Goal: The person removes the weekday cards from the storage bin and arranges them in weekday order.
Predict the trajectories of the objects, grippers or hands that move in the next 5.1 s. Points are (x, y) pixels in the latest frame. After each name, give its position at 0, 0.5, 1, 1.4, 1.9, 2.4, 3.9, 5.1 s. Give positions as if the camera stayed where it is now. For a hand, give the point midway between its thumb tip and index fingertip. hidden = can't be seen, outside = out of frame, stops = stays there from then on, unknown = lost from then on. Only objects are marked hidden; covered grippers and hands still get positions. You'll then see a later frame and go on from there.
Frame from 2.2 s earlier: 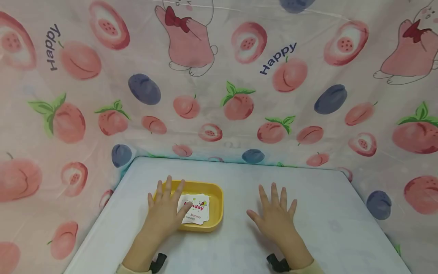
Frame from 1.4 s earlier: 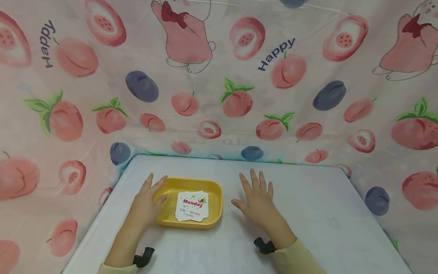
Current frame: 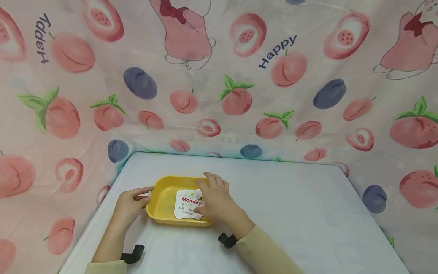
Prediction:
white Monday card: (190, 204) (190, 204) (190, 204) (189, 203) (189, 202) (189, 201) (189, 203) (197, 195)
right hand: (196, 195) (190, 199) (189, 200) (191, 202) (190, 202) (190, 201) (195, 195) (206, 183)

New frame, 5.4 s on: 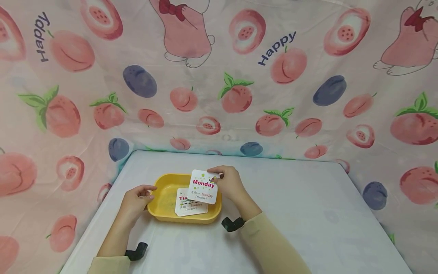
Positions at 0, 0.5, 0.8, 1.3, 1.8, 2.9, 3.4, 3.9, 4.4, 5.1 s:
white Monday card: (203, 186) (216, 176) (224, 173) (236, 171) (237, 177) (235, 184) stops
right hand: (212, 175) (225, 165) (233, 162) (244, 160) (244, 166) (242, 177) (242, 177) (241, 175) (242, 170) (231, 163)

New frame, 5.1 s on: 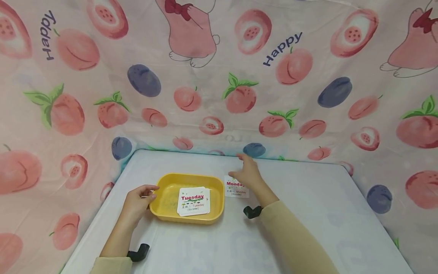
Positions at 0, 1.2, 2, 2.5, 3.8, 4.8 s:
right hand: (234, 163) (208, 176) (195, 187) (190, 192) stops

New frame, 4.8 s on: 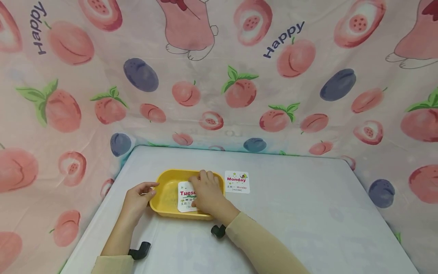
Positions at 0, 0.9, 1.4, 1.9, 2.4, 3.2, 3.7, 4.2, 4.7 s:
white Tuesday card: (191, 196) (191, 197) (194, 196) (199, 190) (210, 181) (236, 176) (253, 180) (264, 185) (264, 185)
right hand: (191, 191) (195, 186) (197, 183) (204, 178) (216, 168) (243, 164) (259, 169) (269, 173) (267, 175)

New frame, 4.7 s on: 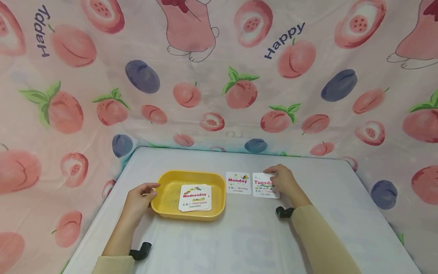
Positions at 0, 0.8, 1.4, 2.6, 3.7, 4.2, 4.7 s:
right hand: (269, 175) (267, 174) (268, 173) (252, 162) (222, 168) (207, 177) (196, 184)

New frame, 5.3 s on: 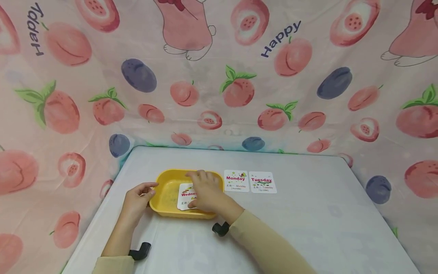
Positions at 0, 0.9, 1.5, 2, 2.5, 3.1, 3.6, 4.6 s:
right hand: (188, 190) (191, 193) (191, 192) (191, 193) (191, 194) (193, 190) (193, 186) (197, 183)

